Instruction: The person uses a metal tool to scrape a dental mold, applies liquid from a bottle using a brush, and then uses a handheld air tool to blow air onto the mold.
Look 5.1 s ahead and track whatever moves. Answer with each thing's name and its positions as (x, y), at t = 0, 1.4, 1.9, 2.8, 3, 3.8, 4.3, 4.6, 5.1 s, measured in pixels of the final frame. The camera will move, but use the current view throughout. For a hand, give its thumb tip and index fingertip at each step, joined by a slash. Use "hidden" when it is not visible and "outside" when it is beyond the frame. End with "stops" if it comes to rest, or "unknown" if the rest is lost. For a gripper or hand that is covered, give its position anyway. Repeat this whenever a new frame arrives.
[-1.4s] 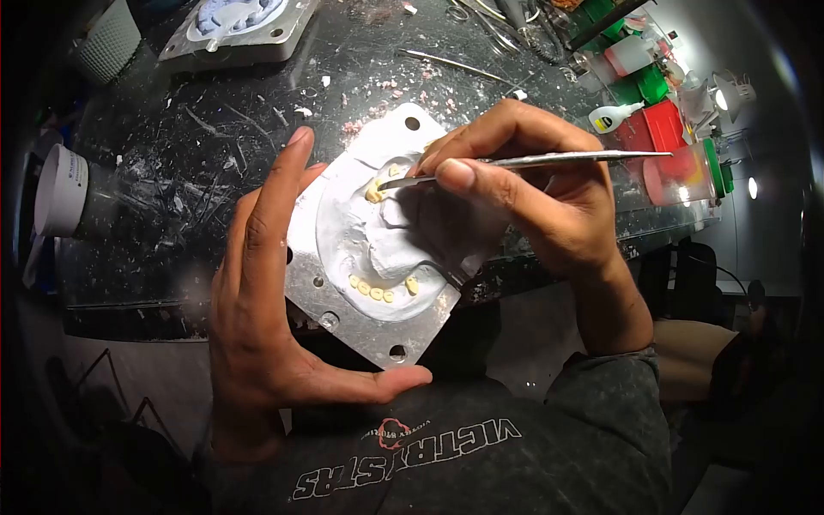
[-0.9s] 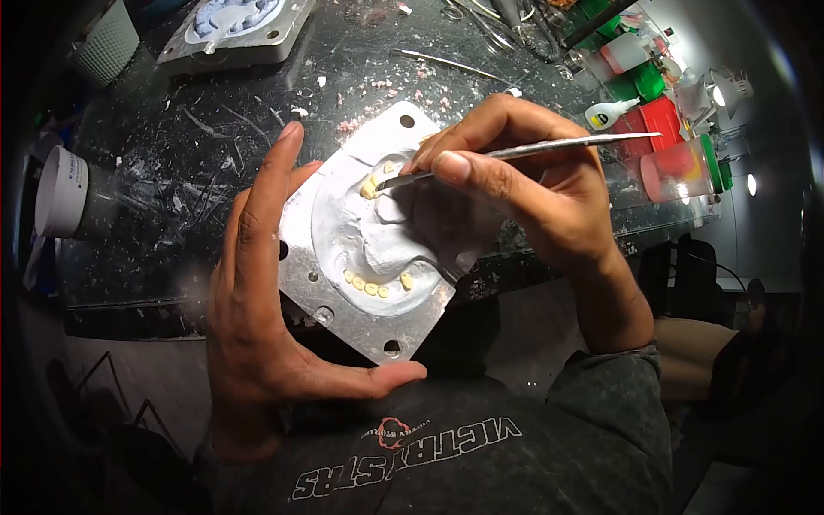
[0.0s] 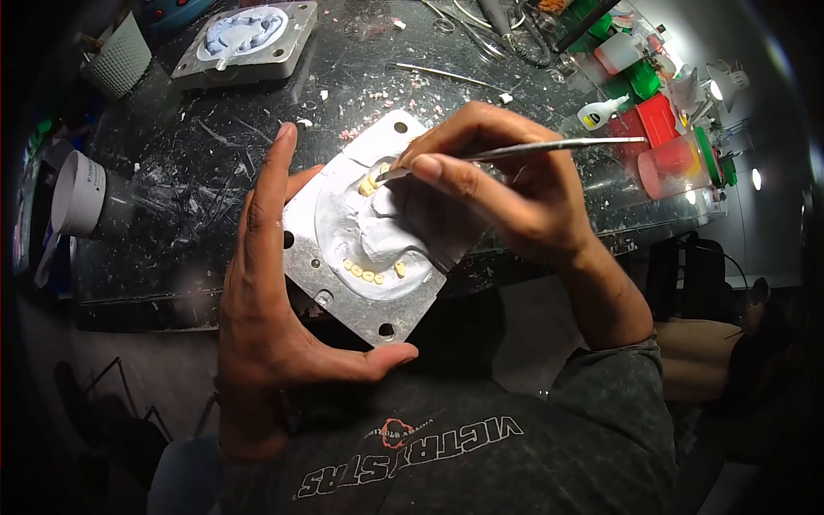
metal flask half with yellow teeth in plaster: (373, 232) (394, 217) (402, 225) (399, 230) (396, 229) (397, 234) (404, 227) stops
metal scraping tool: (512, 151) (677, 228) (651, 221) (549, 198) (546, 194) (651, 213) (648, 194) (654, 191) (641, 244)
left hand: (412, 354)/(279, 130) (413, 339)/(288, 142) (428, 333)/(312, 178) (412, 336)/(313, 169) (409, 342)/(316, 169) (406, 332)/(303, 176) (431, 351)/(286, 162) (433, 350)/(282, 166) (426, 340)/(290, 156)
right hand: (426, 164)/(424, 160) (686, 219)/(670, 183) (662, 222)/(654, 186) (457, 199)/(459, 180) (455, 194)/(455, 177) (632, 176)/(599, 137) (637, 189)/(633, 147) (640, 192)/(640, 154) (666, 267)/(628, 228)

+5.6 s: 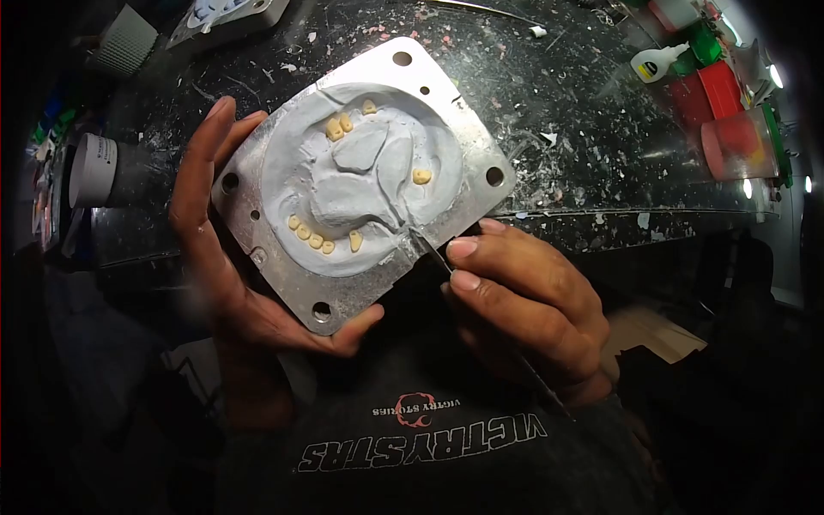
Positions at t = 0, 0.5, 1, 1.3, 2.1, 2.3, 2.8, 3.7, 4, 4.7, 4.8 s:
metal scraping tool: (496, 328) (531, 320) (517, 324) (475, 323) (485, 333) (491, 339) (499, 364) (666, 346) (498, 297) (662, 319) (660, 224)
left hand: (396, 315)/(205, 113) (393, 312)/(211, 121) (391, 311)/(215, 119) (391, 315)/(213, 124) (391, 312)/(223, 139) (396, 312)/(227, 139) (396, 311)/(226, 137) (397, 302)/(205, 143) (396, 304)/(204, 139) (393, 318)/(210, 148) (383, 307)/(219, 138)
right hand: (444, 307)/(455, 282) (458, 287)/(477, 279) (447, 288)/(469, 284) (426, 287)/(448, 293) (447, 298)/(469, 302) (443, 299)/(468, 300) (448, 300)/(465, 305) (663, 354)/(630, 219) (465, 302)/(392, 289) (629, 241)/(627, 211) (642, 198)/(649, 161)

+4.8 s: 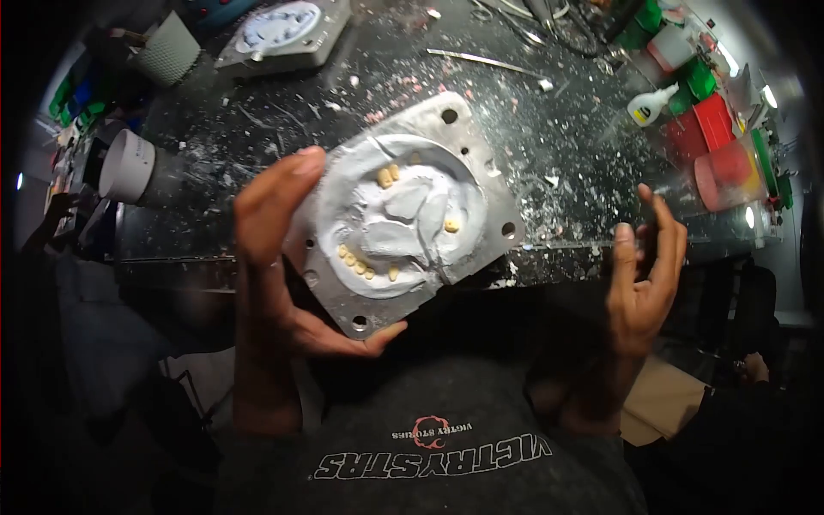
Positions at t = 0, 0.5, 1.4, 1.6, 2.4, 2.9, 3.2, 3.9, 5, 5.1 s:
metal flask half with yellow teeth in plaster: (400, 215) (396, 200) (396, 200) (396, 200) (405, 186) (498, 166) (510, 172) stops
metal flask half with blue dental cast: (281, 32) (281, 32) (214, 34) (108, 86) (178, 258) (257, 193) (246, 143) stops
metal scraping tool: (648, 251) (664, 186) stops
small plastic bottle of orange liquid: hidden outside outside outside outside outside outside outside (398, 52) (373, 34)
black brush with bottle cap collar: hidden outside outside outside outside outside outside outside (676, 31) (663, 35)
left hand: (408, 319)/(297, 159) (328, 222)/(270, 17) (222, 91)/outside unknown
right hand: (631, 230)/(637, 197) (597, 225)/(604, 219) (582, 212)/(580, 188) (579, 212)/(582, 179) (457, 266)/(353, 123) (532, 242)/(482, 100) (501, 253)/(468, 53) outside (711, 19)/(647, 9) (704, 12)/(643, 6)

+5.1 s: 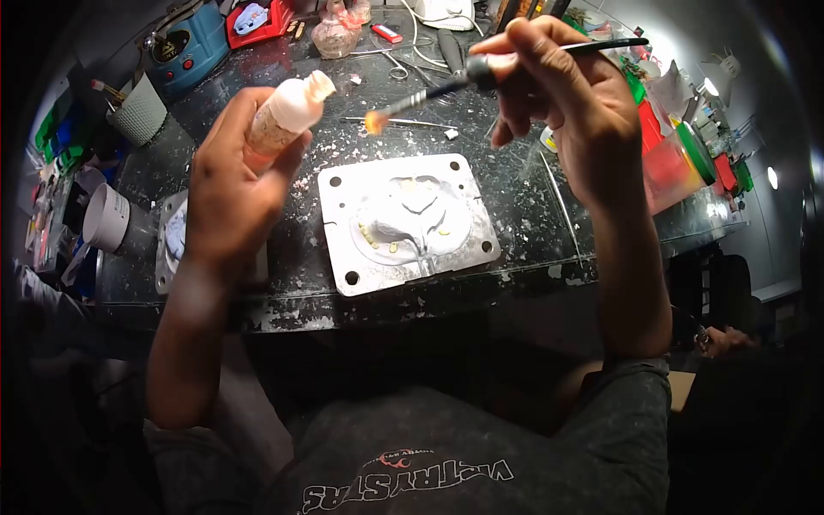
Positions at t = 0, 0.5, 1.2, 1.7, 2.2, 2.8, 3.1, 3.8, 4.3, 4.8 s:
small plastic bottle of orange liquid: (283, 120) (314, 127) (296, 142) stops
black brush with bottle cap collar: (482, 72) (410, 145) (438, 135) (452, 162) (463, 213) (492, 235) (502, 212) (510, 199) (495, 208) (484, 180)
left hand: (306, 133)/(294, 107) (326, 153)/(312, 115) (385, 305)/(309, 157) (372, 305)/(325, 162) (367, 310)/(324, 165) (358, 307)/(325, 166) (355, 308)/(323, 167) (358, 307)/(326, 167) (363, 309)/(327, 167) (360, 308)/(321, 165)
right hand: (539, 26)/(483, 47) (388, 116)/(410, 125) (424, 118)/(447, 119) (433, 133)/(444, 149) (465, 214)/(471, 193) (482, 239)/(500, 226) (490, 207)/(524, 210) (498, 184)/(512, 186) (487, 202)/(518, 199) (491, 176)/(490, 169)

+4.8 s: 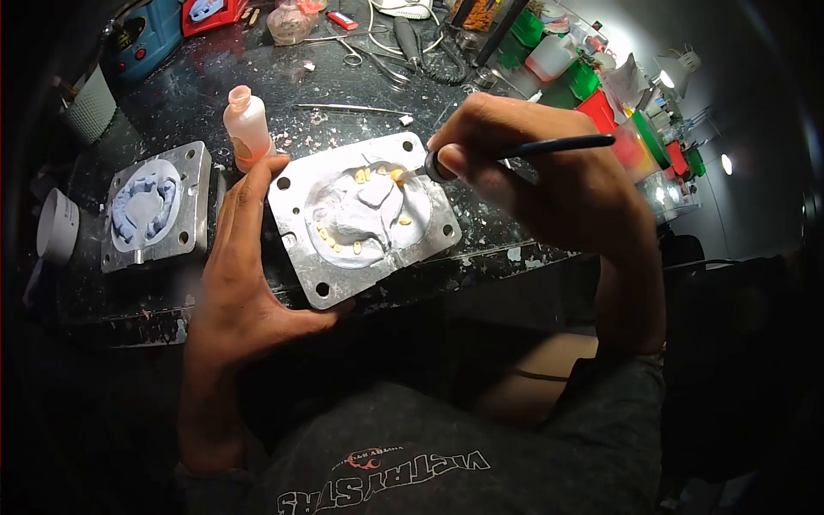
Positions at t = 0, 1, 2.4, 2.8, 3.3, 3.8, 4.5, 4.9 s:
small plastic bottle of orange liquid: (249, 127) (249, 127) (249, 127) (249, 127) (264, 138) stops
black brush with bottle cap collar: (451, 162) (496, 196) (267, 16) (250, 78) (330, 35) (410, 151) (406, 116) (401, 129)
left hand: (321, 304)/(276, 152) (325, 307)/(279, 156) (353, 305)/(272, 155) (293, 196)/(222, 128) (289, 137)/(261, 101) (364, 323)/(253, 164) (254, 370)/(224, 350) (237, 354)/(217, 332)
right hand: (459, 158)/(456, 151) (500, 160)/(484, 166) outside/(272, 2) (226, 66)/(252, 69) outside/(326, 30) (426, 114)/(408, 128) (409, 83)/(406, 102) (406, 100)/(409, 113)

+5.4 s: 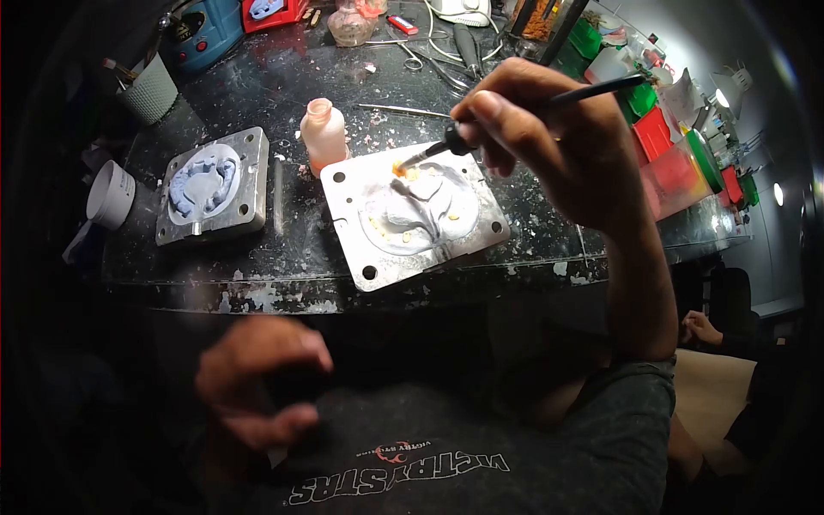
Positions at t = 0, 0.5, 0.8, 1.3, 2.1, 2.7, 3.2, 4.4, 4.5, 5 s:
black brush with bottle cap collar: (466, 136) (425, 170) (436, 165) (458, 221) (505, 206) (444, 167) (480, 166) (513, 261) (507, 259) (517, 246)
left hand: (330, 416)/(307, 316) (394, 296)/(335, 147) (383, 296)/(336, 154) unknown
right hand: (470, 106)/(470, 124) (423, 145)/(433, 154) (444, 137)/(436, 153) (476, 192)/(455, 199) (528, 173)/(503, 175) (446, 136)/(439, 139) (494, 132)/(474, 145) (505, 277)/(512, 239) (505, 281)/(510, 237) (514, 266)/(518, 228)

